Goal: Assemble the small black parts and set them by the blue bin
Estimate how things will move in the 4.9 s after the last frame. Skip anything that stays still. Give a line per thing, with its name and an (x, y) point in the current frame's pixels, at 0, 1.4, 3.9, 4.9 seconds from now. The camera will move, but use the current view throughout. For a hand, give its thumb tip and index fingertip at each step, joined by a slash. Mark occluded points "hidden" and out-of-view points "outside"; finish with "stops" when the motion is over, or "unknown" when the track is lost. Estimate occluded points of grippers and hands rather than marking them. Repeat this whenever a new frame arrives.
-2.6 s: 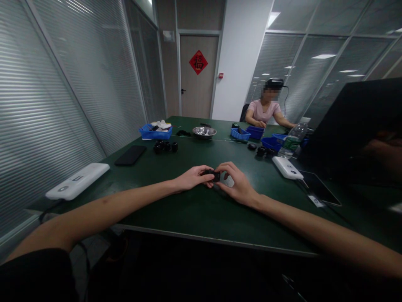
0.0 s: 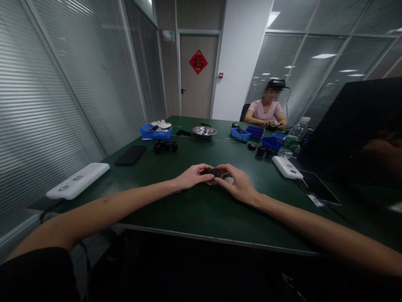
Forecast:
right hand: (217, 180)/(216, 171) (218, 180)/(216, 170) (224, 218)/(210, 208) (217, 179)/(217, 168)

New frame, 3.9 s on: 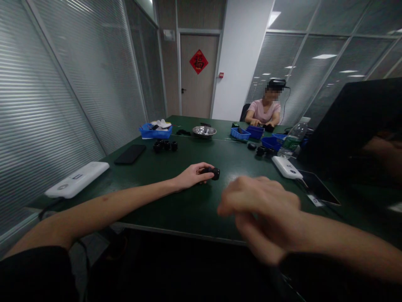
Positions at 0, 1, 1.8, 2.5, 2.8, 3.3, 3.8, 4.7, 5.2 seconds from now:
right hand: (222, 217)/(209, 208) (216, 179)/(217, 167) (217, 180)/(216, 171) (216, 179)/(216, 169) (216, 181)/(216, 170) (216, 179)/(216, 167) (217, 179)/(215, 171) stops

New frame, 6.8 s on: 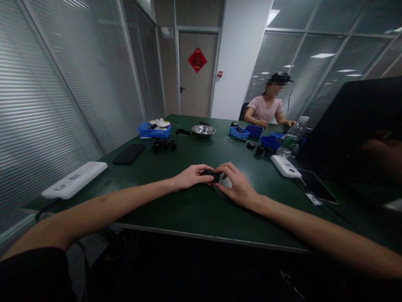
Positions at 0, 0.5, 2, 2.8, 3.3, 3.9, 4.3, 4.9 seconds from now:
left hand: (215, 179)/(217, 172) (215, 179)/(217, 172) (214, 178)/(216, 170) (214, 179)/(216, 171) (213, 178)/(216, 171) (213, 178)/(216, 170) (214, 174)/(215, 172) (209, 171)/(208, 164)
right hand: (217, 185)/(214, 174) (217, 183)/(216, 173) (215, 182)/(215, 168) (217, 182)/(216, 172) (217, 179)/(217, 171) (217, 178)/(217, 172) (218, 182)/(216, 172) (221, 179)/(221, 164)

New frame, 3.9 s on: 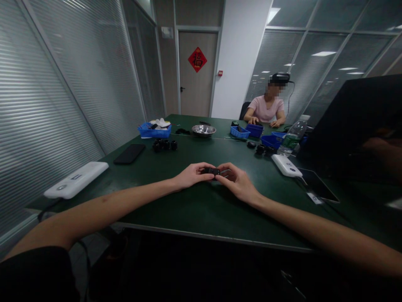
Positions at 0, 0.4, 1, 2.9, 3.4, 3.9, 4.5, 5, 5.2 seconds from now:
black cylindrical barrel: (210, 171) (210, 172) (208, 167) (209, 176) (207, 172) (205, 172) (205, 171) (202, 173) (201, 172)
left hand: (214, 178)/(217, 169) (215, 173)/(216, 171) (210, 171)/(208, 164) (210, 183)/(219, 177) (207, 179)/(209, 160) (208, 178)/(206, 170) (207, 178)/(210, 168) (209, 181)/(211, 175) (208, 181)/(208, 171)
right hand: (218, 177)/(217, 171) (218, 182)/(217, 172) (222, 178)/(221, 163) unknown

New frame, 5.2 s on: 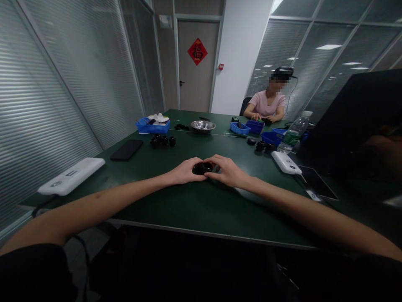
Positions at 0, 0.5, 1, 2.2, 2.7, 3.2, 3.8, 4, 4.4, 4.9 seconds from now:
black cylindrical barrel: (199, 169) (175, 148) (157, 149) (153, 142) stops
black ring: (208, 168) (220, 173) (218, 175) (247, 149) (216, 175) (217, 174) (214, 172) stops
black cylindrical barrel: (259, 146) (259, 146) (259, 146) hidden (204, 172) (208, 173) (206, 170) stops
left hand: (207, 178)/(207, 167) (179, 154)/(174, 150) (168, 149)/(161, 151) (200, 169)/(193, 173) (213, 184)/(209, 174) (213, 177)/(216, 174) (211, 177)/(214, 171) stops
right hand: (207, 175)/(203, 164) (213, 177)/(209, 157) (213, 178)/(207, 162) (243, 151)/(246, 148) (213, 183)/(209, 173) (212, 184)/(207, 168) (214, 181)/(213, 166) (213, 180)/(213, 170) (213, 181)/(212, 170) (212, 181)/(212, 166)

